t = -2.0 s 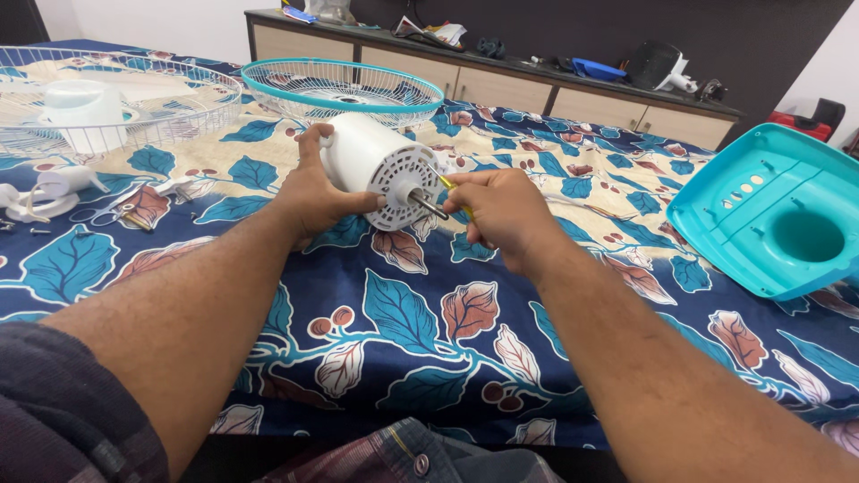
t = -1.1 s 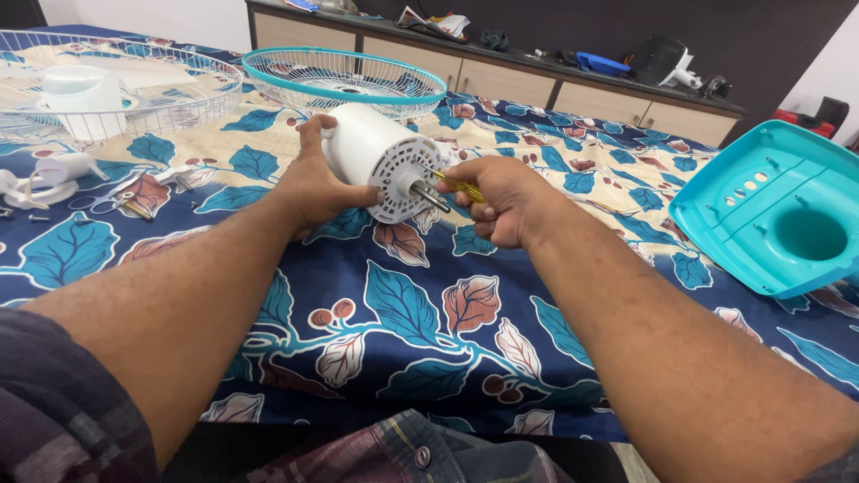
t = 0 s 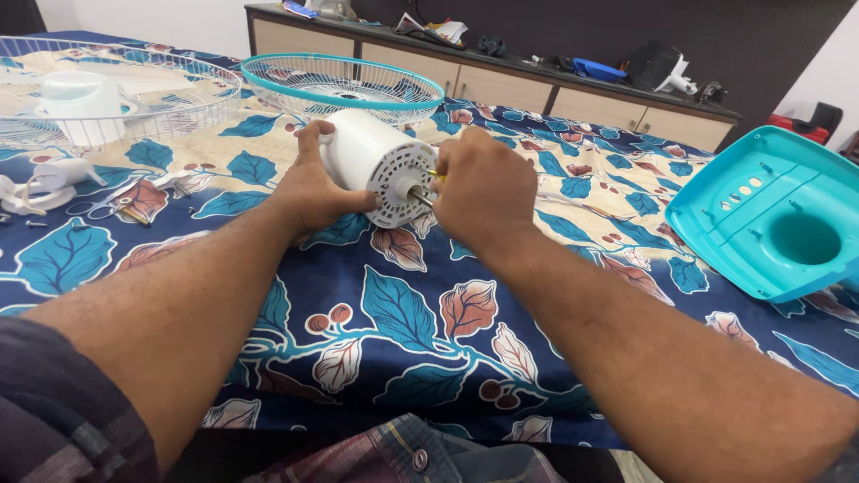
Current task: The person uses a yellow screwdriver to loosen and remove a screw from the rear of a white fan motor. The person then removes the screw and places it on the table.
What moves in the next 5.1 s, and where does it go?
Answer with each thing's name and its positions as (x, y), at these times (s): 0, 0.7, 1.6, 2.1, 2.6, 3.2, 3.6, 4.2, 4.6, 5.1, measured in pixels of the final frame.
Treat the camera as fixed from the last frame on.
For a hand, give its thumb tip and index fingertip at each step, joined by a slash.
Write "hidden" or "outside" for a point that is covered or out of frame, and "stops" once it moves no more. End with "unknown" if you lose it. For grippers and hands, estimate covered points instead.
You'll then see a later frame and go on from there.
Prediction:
white fan motor: (376, 165) (376, 166) (379, 165) (377, 165) (376, 163) (365, 148) (366, 152) stops
yellow screwdriver: (443, 176) (446, 177) (447, 181) (446, 176) (471, 249) (436, 218) (434, 217) (441, 216) (429, 209) (431, 219)
left hand: (373, 206)/(329, 124) (373, 204)/(331, 126) (374, 205)/(330, 126) (375, 204)/(331, 125) (379, 203)/(325, 132) (372, 170)/(304, 131) (376, 172)/(309, 132) (375, 183)/(314, 134) (378, 186)/(316, 132) (372, 179)/(312, 131)
right hand: (430, 184)/(445, 173) (427, 179)/(448, 170) (443, 177)/(450, 185) (437, 178)/(444, 179) (470, 242)/(454, 237) (438, 216)/(426, 210) (432, 205)/(430, 215) (442, 202)/(434, 210) (419, 210)/(428, 218) (432, 202)/(417, 216)

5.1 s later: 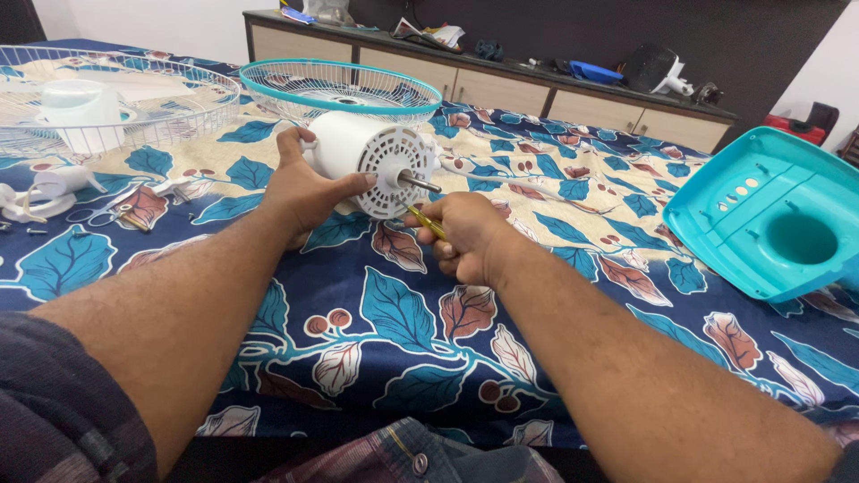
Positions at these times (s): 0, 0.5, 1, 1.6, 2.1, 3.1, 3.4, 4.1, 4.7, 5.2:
yellow screwdriver: (428, 223) (423, 212) (427, 211) (425, 210) (425, 208) (428, 217) (420, 207) (423, 213) (420, 215) (423, 250)
right hand: (429, 206)/(415, 220) (412, 209)/(426, 206) (416, 218)/(431, 210) (422, 213)/(434, 209) (422, 209)/(452, 190) (428, 202)/(436, 207) (420, 205)/(442, 199) (419, 217)/(447, 192) (421, 217)/(435, 213) (421, 234)/(407, 238)

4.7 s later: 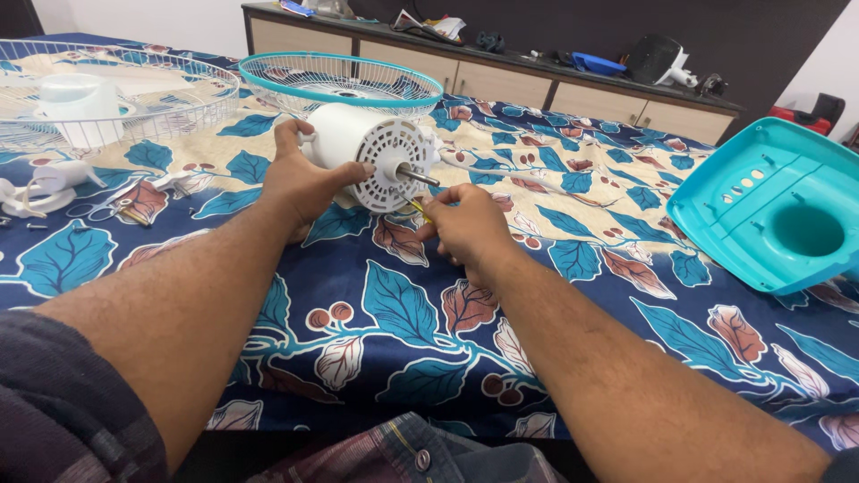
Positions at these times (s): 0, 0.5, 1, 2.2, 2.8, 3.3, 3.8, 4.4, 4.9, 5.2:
yellow screwdriver: (420, 208) (423, 243) (422, 229) (409, 208) (412, 194) (427, 206) (429, 221) (427, 200) stops
left hand: (368, 175)/(308, 129) (377, 180)/(316, 129) (375, 171)/(314, 132) (379, 176)/(316, 137) (377, 179)/(316, 139) (376, 178)/(315, 137) (379, 177)/(317, 135) (379, 180)/(318, 136) (319, 105)/(295, 133) (413, 172)/(407, 203)
right hand: (421, 210)/(435, 206) (422, 227)/(408, 231) (424, 210)/(413, 220) (410, 206)/(408, 206) (423, 211)/(411, 202) (428, 205)/(446, 193) (454, 209)/(447, 222) (418, 203)/(449, 181) (416, 209)/(435, 177) (420, 203)/(440, 175)

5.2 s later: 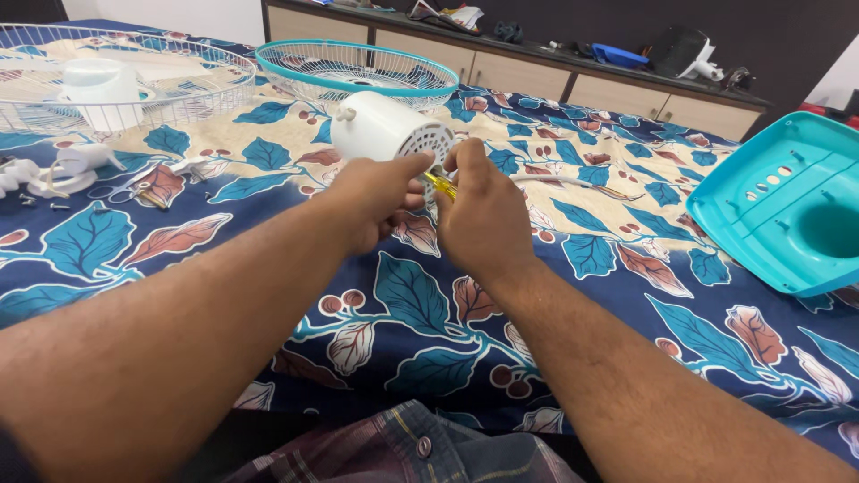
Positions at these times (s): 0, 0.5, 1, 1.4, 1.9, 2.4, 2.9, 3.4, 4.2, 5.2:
yellow screwdriver: (440, 185) (456, 198) (455, 190) (449, 184) (438, 188) (442, 184) (439, 179) (430, 179) (428, 184) (435, 191)
left hand: (427, 159)/(419, 190) (431, 172)/(429, 182) (403, 150)/(338, 103) (394, 190)/(334, 102) stops
right hand: (434, 191)/(454, 162) (470, 178)/(453, 210) (478, 184)/(457, 208) (458, 187)/(457, 201) (435, 184)/(440, 192) (432, 185)/(459, 169) (429, 168)/(450, 153) (433, 175)/(467, 149) (430, 179)/(452, 151) (426, 198)/(441, 158)

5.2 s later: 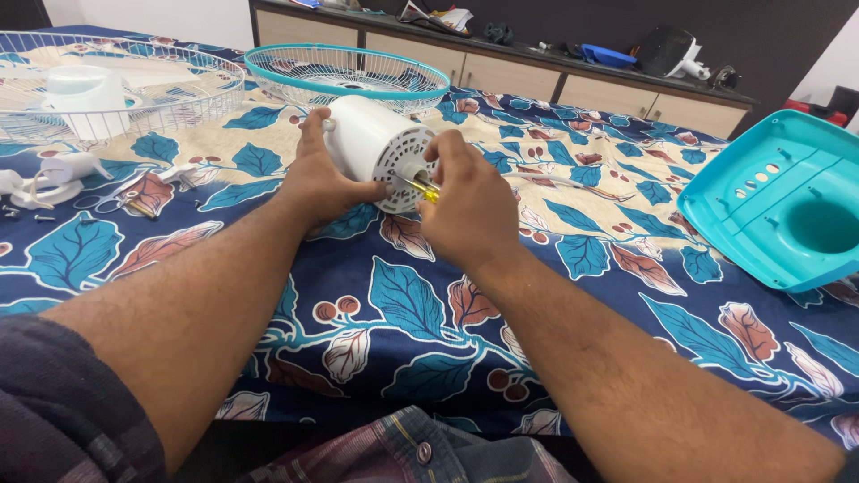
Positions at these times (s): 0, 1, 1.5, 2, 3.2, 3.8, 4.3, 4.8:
yellow screwdriver: (428, 193) (486, 191) (488, 191) (493, 190) (474, 199) (336, 210) (349, 196) (349, 197)
left hand: (384, 197)/(324, 108) (391, 170)/(383, 164) (393, 169)/(383, 160) (396, 169)/(389, 166) (370, 135)/(348, 104) (330, 142)/(346, 159) (388, 168)/(376, 182) (388, 170)/(375, 185)
right hand: (419, 200)/(433, 161) (456, 175)/(466, 201) (458, 178)/(465, 200) (469, 175)/(474, 202) (475, 148)/(462, 171) (400, 168)/(411, 164) (405, 169)/(415, 170) (397, 173)/(414, 175)

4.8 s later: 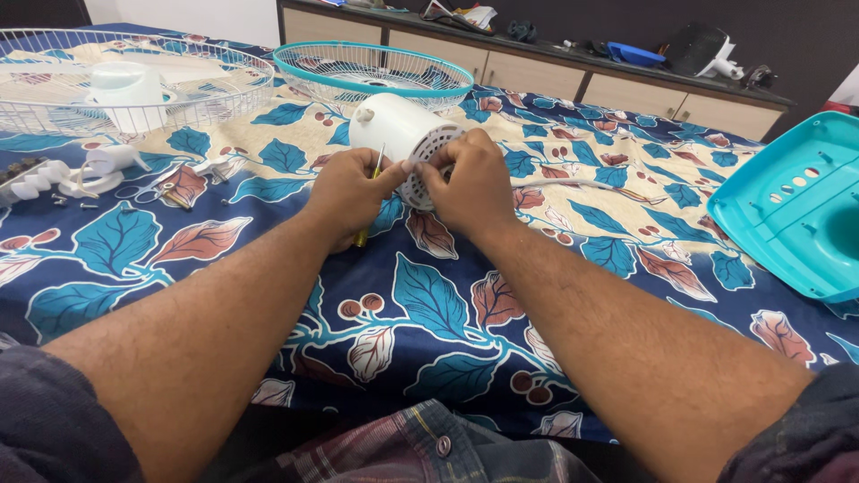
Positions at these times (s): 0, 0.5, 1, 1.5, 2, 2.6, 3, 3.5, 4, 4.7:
white fan motor: (405, 148) (406, 148) (406, 149) (405, 146) (403, 148) (402, 148) (567, 192) stops
yellow screwdriver: (370, 195) (371, 195) (373, 196) (372, 195) (371, 194) (372, 195) (337, 175) (268, 175) (269, 189) (315, 202)
small metal screw: hidden hidden hidden hidden hidden hidden (396, 169) (382, 205) hidden hidden
left hand: (410, 168)/(396, 183) (408, 167)/(396, 182) (410, 169)/(396, 184) (410, 168)/(396, 185) (410, 168)/(396, 184) (411, 168)/(396, 183) (329, 91)/(348, 116) (264, 92)/(280, 119) (266, 115)/(273, 133) (317, 126)/(320, 140)
right hand: (419, 171)/(436, 173) (423, 170)/(439, 169) (422, 174)/(438, 172) (425, 171)/(436, 167) (427, 173)/(441, 169) (428, 172)/(443, 173) (376, 170)/(377, 164) (364, 219)/(359, 211) (367, 231)/(365, 215) (393, 191)/(395, 187)

